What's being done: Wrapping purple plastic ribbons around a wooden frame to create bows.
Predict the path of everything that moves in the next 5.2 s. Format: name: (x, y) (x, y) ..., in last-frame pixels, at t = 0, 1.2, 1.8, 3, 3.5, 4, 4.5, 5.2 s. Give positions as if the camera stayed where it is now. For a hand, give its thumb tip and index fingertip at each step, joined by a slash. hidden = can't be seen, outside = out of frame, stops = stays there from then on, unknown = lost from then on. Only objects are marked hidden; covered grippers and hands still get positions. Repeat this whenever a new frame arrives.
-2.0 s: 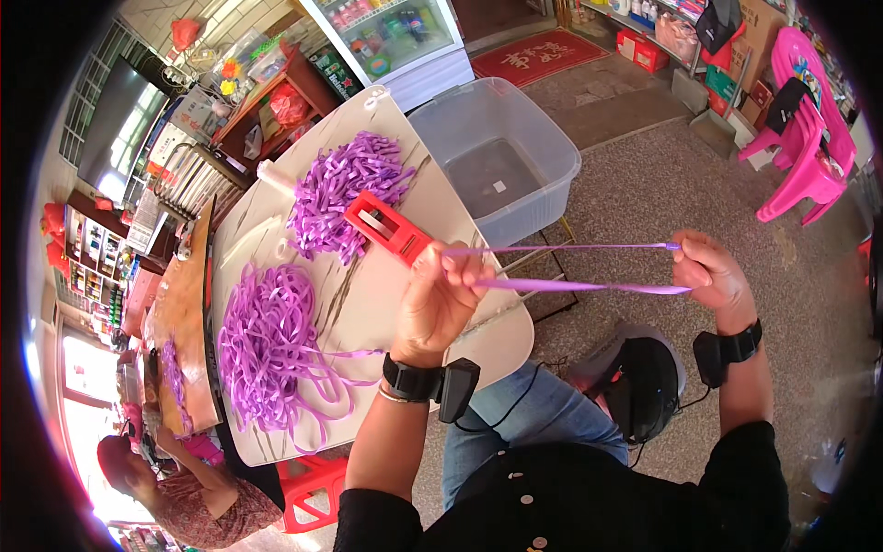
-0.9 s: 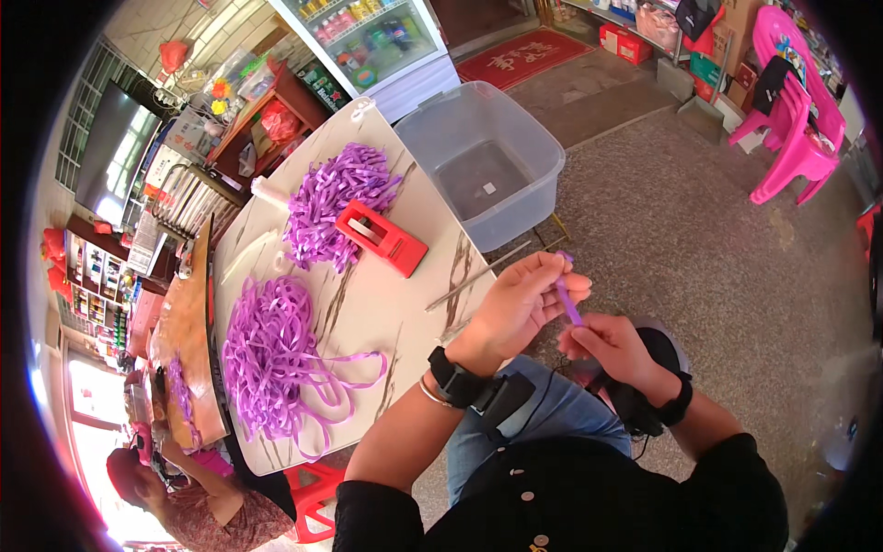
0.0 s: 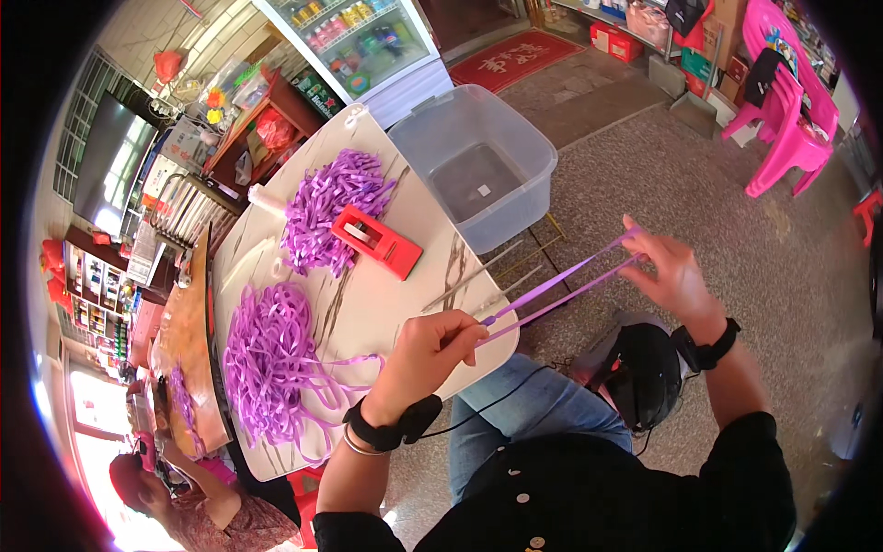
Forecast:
purple ribbon strip: (555, 283) (497, 299) (496, 301) (562, 300) (570, 318) (585, 301) (513, 267) (523, 284)
left hand: (476, 335)/(480, 340) (459, 331)/(463, 300) (459, 330)/(462, 304) (516, 314)/(527, 334) (558, 314)/(558, 332) (516, 248)/(523, 246) (494, 249)/(494, 246) (509, 255)/(502, 255)
right hand: (632, 269)/(627, 228) (529, 257)/(492, 260) (496, 299)/(476, 288) (561, 325)/(538, 300) (583, 304)/(572, 321) (605, 261)/(611, 274) (524, 266)/(520, 269) (523, 278)/(523, 280)

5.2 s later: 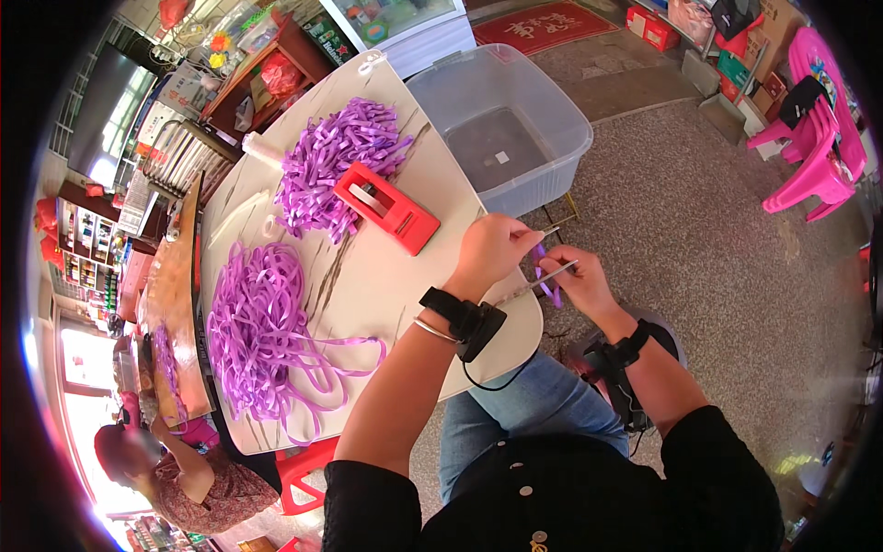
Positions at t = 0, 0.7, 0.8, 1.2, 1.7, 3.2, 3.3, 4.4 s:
purple ribbon strip: (545, 273) (574, 323) (578, 326) (577, 323) (579, 324) (513, 194) (518, 208) (567, 301)
left hand: (536, 240)/(526, 237) (533, 233)/(522, 232) (532, 233)/(522, 232) (532, 232)/(525, 232) (534, 231)/(525, 233) (522, 232)/(520, 237) (516, 226)/(514, 231) (535, 241)/(526, 238)
right hand: (546, 266)/(545, 268) (615, 428)/(617, 429) (617, 433)/(619, 434) (618, 433)/(626, 430) (619, 433)/(624, 429) (473, 113)/(459, 123) (478, 134)/(467, 145) (605, 363)/(594, 365)

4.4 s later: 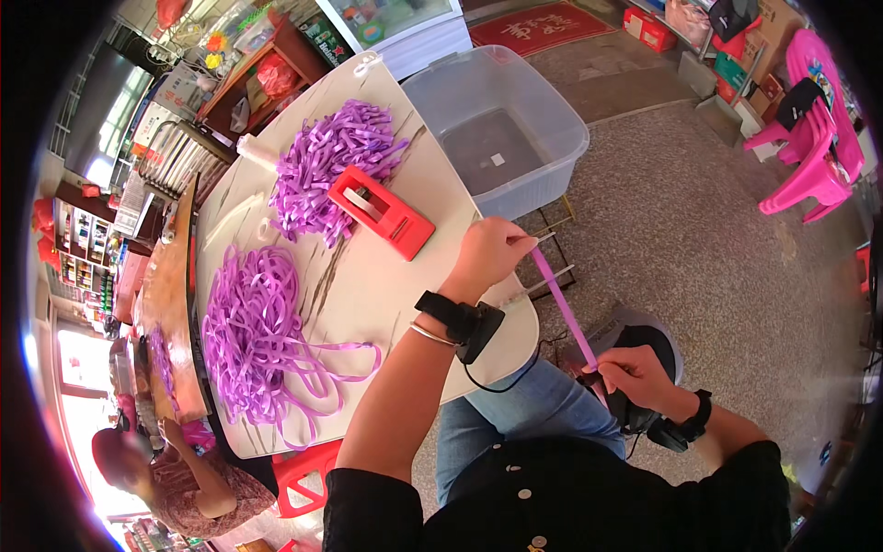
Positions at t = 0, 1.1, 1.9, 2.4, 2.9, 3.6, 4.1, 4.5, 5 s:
purple ribbon strip: (563, 306) (542, 263) (542, 264) (541, 260) (540, 261) (547, 264) (552, 265) (553, 263) (546, 258)
left hand: (531, 246)/(522, 242) (524, 234)/(521, 233) (533, 240)/(520, 243) (533, 243)/(523, 247) (530, 290)/(556, 299) (507, 284)/(553, 294) (513, 289)/(563, 286) (516, 285)/(563, 281) (527, 283)/(557, 296)
right hand: (601, 368)/(590, 370) (528, 236)/(520, 244) (553, 277)/(550, 275) (553, 279)/(548, 280) (553, 282)/(549, 285) (594, 263)/(592, 260) unknown

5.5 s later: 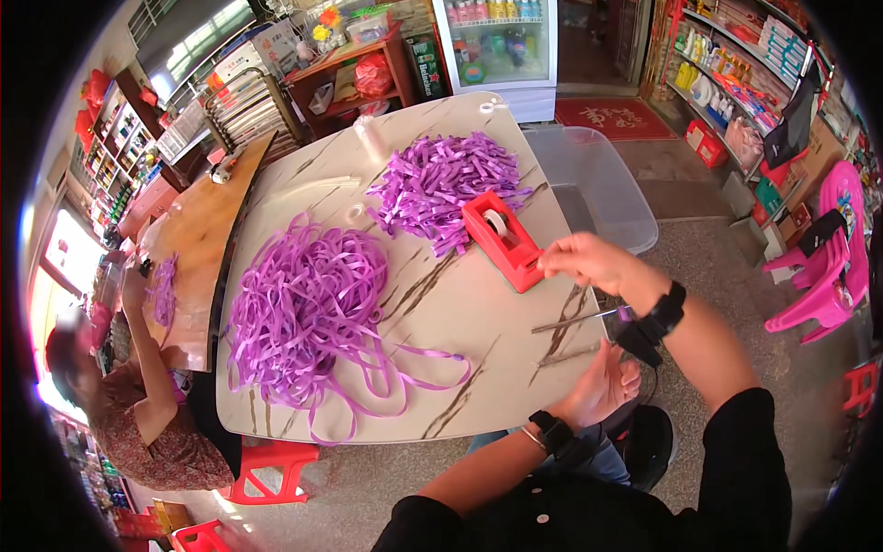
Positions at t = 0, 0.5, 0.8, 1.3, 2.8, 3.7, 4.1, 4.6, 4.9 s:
right hand: (541, 262)/(543, 270) (542, 284)/(546, 286) (553, 277)/(561, 273) (627, 313)/(629, 316) (632, 318)/(642, 325) (600, 331)/(593, 337) (619, 322)/(617, 329) (633, 317)/(621, 327) (638, 317)/(622, 333)

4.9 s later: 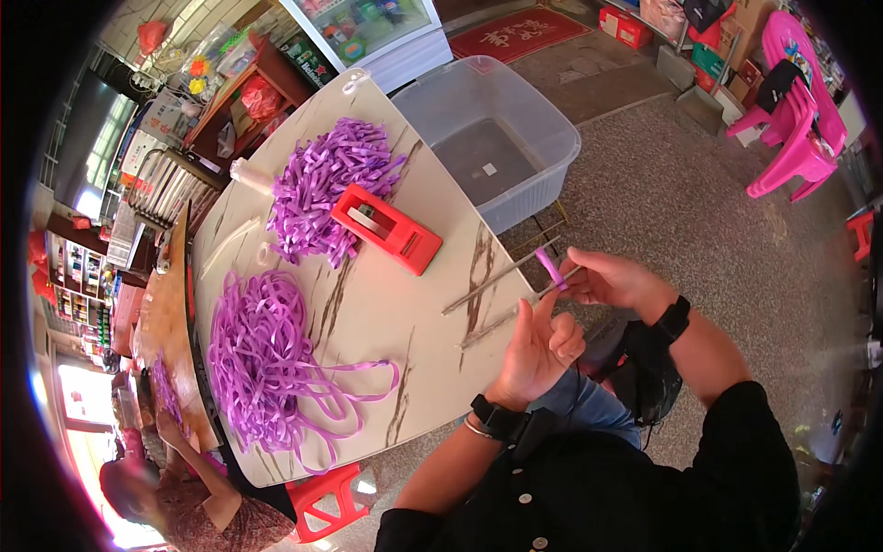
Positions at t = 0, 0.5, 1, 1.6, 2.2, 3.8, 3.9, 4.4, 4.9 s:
right hand: (571, 250)/(559, 273) (567, 251)/(566, 262) (567, 253)/(567, 261) (555, 268)/(551, 279) (533, 272)/(530, 283) (553, 257)/(567, 260) (555, 258)/(568, 259) (556, 261)/(560, 270) (545, 271)/(542, 280)

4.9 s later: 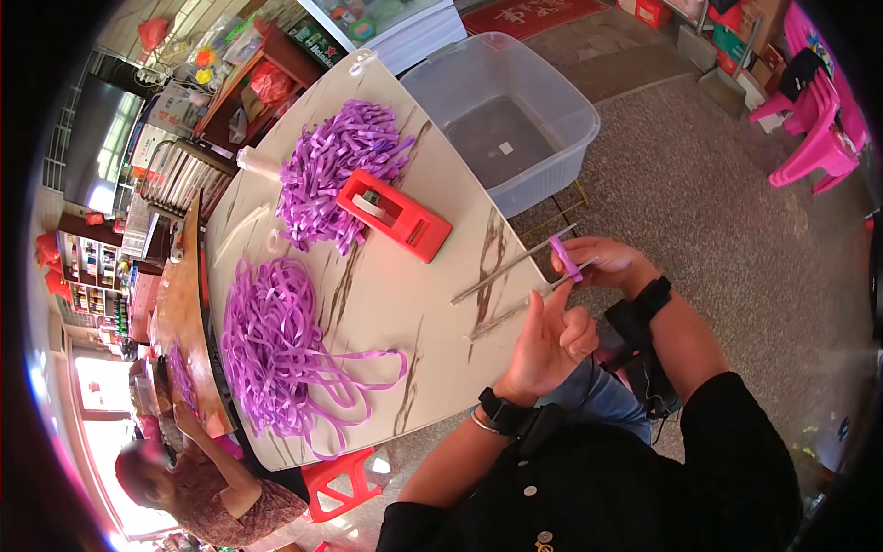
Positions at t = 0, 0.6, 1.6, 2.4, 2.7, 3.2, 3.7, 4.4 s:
purple ribbon strip: (566, 259) (566, 258) (571, 254) (577, 253) (577, 250) (675, 269) (586, 349) (474, 353)
left hand: (533, 290)/(584, 277) (526, 290)/(585, 279) (522, 287)/(587, 280) (524, 286)/(588, 278) (523, 284)/(587, 279) (538, 290)/(588, 275) (563, 350)/(573, 333) (469, 360)/(471, 342)
right hand: (561, 258)/(558, 268) (564, 243)/(548, 254) (559, 237)/(551, 251) (564, 235)/(563, 248) (566, 230)/(566, 245) (669, 260)/(650, 241) (591, 329)/(557, 317) (488, 355)/(488, 366)

